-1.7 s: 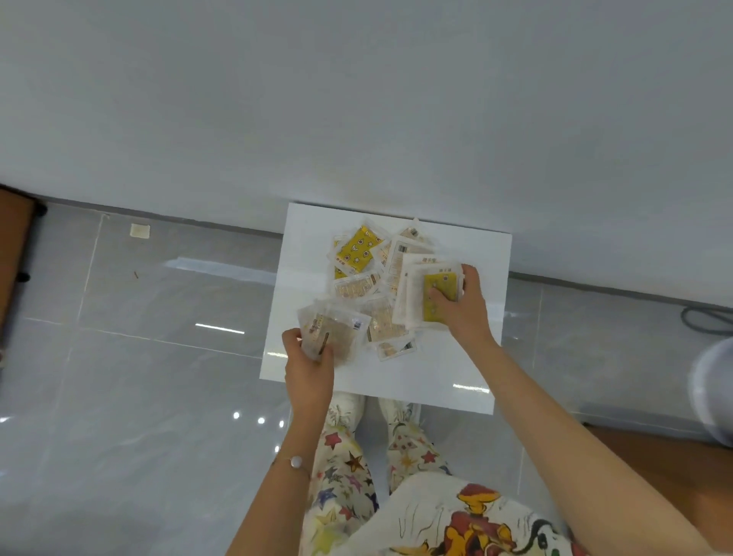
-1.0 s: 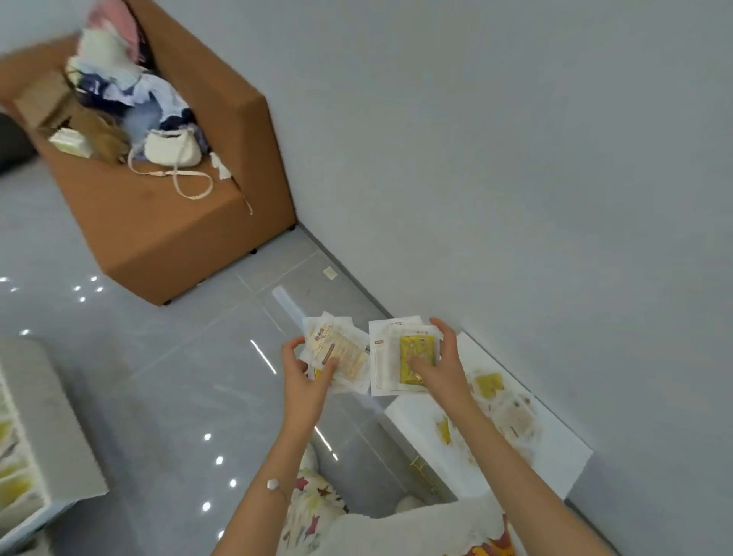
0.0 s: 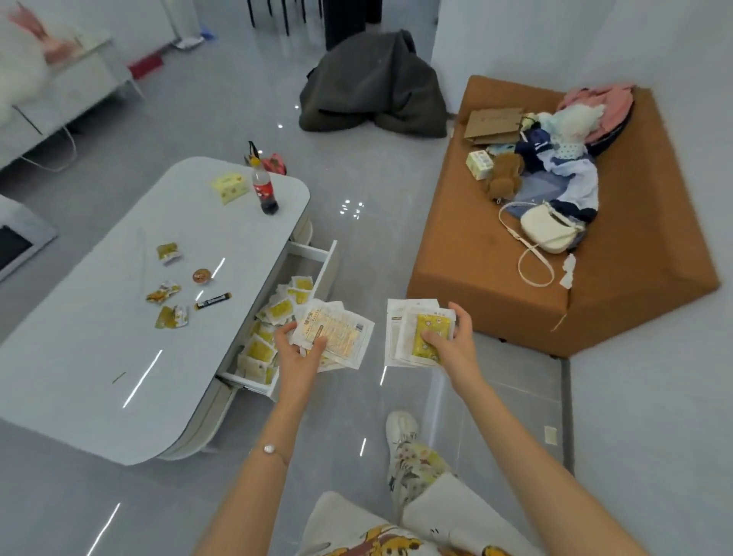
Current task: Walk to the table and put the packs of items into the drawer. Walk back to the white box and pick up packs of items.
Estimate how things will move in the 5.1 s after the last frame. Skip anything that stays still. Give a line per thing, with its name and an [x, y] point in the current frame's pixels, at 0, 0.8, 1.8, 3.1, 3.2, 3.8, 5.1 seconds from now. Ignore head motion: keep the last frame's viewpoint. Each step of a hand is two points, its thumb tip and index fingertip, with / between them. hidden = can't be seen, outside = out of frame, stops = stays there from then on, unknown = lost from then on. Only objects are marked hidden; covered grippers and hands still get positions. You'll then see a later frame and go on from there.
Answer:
bunch of white packets with orange print: [332, 335] [248, 306] [271, 331] hidden hidden hidden hidden
bunch of white packets with yellow front: [421, 335] [322, 259] [310, 305] hidden hidden hidden hidden
left hand: [324, 342]/[300, 325] [247, 313]/[223, 321] [270, 337]/[259, 341] [137, 509]/outside outside outside outside
right hand: [425, 336]/[446, 306] [312, 237]/[313, 217] [291, 295]/[291, 287] [96, 434]/outside [93, 528]/outside outside outside

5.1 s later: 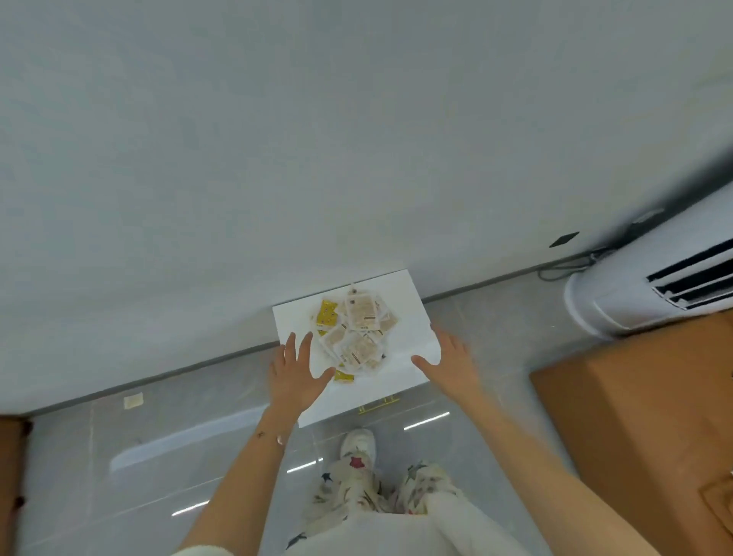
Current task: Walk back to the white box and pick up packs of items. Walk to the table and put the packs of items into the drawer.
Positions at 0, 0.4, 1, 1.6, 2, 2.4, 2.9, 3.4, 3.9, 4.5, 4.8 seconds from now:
stack of white printed packets: [364, 350] [364, 350] [359, 347] [357, 345] [353, 344] [352, 342] [295, 347] outside outside outside outside
fanned white printed packets: [361, 310] [361, 310] [364, 310] [384, 307] [393, 316] [387, 320] [360, 305] [130, 426] outside outside outside
left hand: [334, 364]/[306, 330] [350, 356]/[325, 339] [358, 358]/[340, 351] [353, 357]/[338, 352] [347, 352]/[323, 343] [346, 351]/[345, 349] [292, 355]/[278, 355] outside outside outside outside
right hand: [414, 356]/[433, 324] [367, 318]/[385, 301] [371, 320]/[377, 313] [388, 315]/[395, 309] [398, 322]/[402, 314] [395, 325]/[396, 316] [370, 306]/[368, 290] [128, 429]/[121, 398] outside outside outside

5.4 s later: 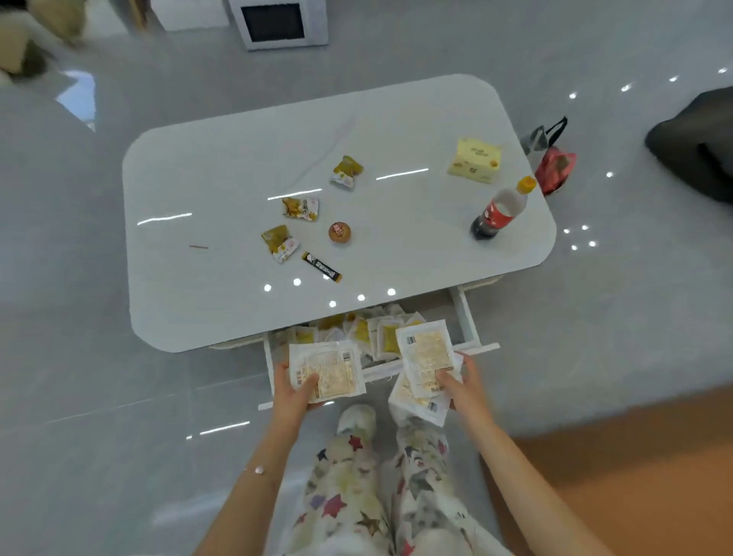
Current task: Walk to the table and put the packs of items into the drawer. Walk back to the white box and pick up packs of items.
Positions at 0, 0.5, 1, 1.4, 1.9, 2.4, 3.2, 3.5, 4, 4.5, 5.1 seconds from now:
stack of white printed packets: [326, 370] [333, 341] [336, 344] [336, 344] hidden hidden hidden hidden hidden hidden hidden
fanned white printed packets: [426, 367] [398, 328] [391, 323] [385, 360] hidden hidden hidden hidden hidden hidden hidden
left hand: [315, 377]/[298, 365] [327, 346]/[314, 339] [314, 336]/[295, 328] [215, 386]/[166, 360] outside unknown
right hand: [436, 373]/[448, 356] [404, 330]/[409, 319] [383, 313]/[384, 298] [271, 318]/[252, 263] outside outside unknown

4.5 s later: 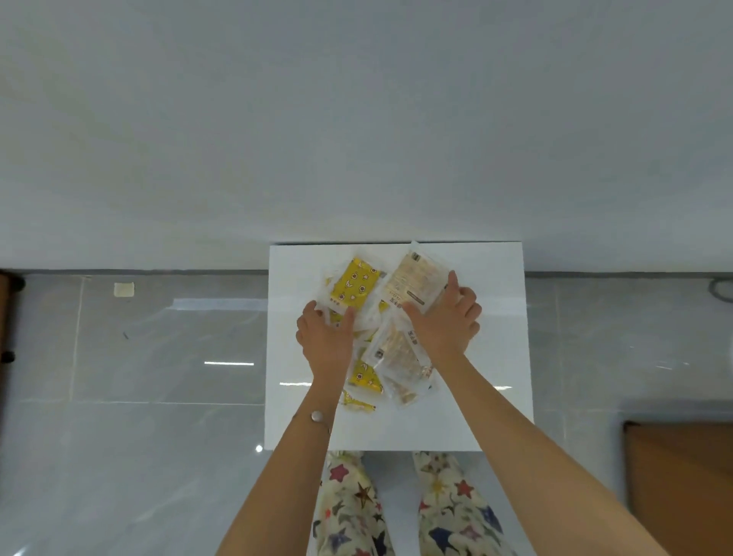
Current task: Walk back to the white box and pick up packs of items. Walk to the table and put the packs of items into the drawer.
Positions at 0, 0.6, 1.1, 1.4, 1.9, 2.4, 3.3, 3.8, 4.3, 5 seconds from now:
stack of yellow patterned packets: [355, 284] [350, 293] [291, 335] [85, 508] hidden hidden hidden outside outside outside
bunch of white packets with barcodes: [413, 283] [425, 295] [422, 321] [343, 385] hidden hidden hidden outside outside outside
left hand: [352, 309]/[317, 304] [339, 315]/[326, 312] [264, 349]/[237, 332] outside unknown
right hand: [405, 303]/[455, 275] [438, 317]/[442, 303] [457, 344]/[459, 305] [409, 418]/[412, 320] unknown

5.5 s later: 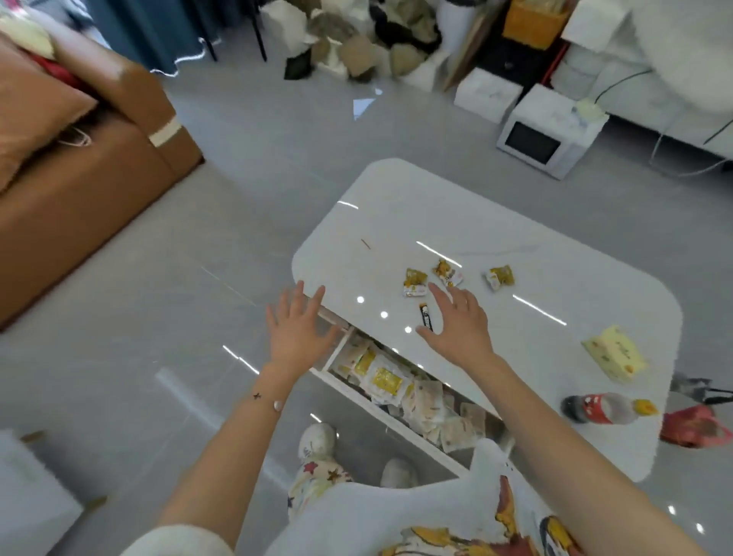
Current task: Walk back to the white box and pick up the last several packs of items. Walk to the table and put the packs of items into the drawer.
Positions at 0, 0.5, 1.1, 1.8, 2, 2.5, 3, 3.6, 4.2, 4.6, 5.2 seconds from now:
left hand: [338, 321]/[320, 282] [32, 364]/outside outside outside outside outside outside outside outside outside outside
right hand: [418, 321]/[435, 280] [139, 287]/[130, 231] outside outside outside outside outside outside outside outside outside

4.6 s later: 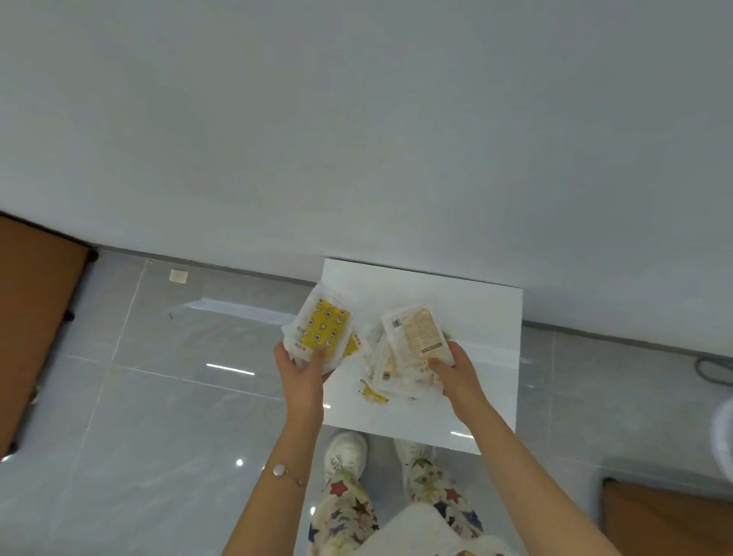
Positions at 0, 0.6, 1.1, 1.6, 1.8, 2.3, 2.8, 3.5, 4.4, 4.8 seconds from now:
fanned yellow patterned packets: [323, 328] outside outside outside outside outside outside outside outside outside
bunch of white packets with orange text: [412, 344] [17, 419] outside outside outside outside outside outside outside hidden
left hand: [323, 346]/[300, 335] outside outside outside outside outside outside outside outside unknown
right hand: [430, 362]/[430, 342] [9, 445]/outside outside outside outside outside outside outside unknown

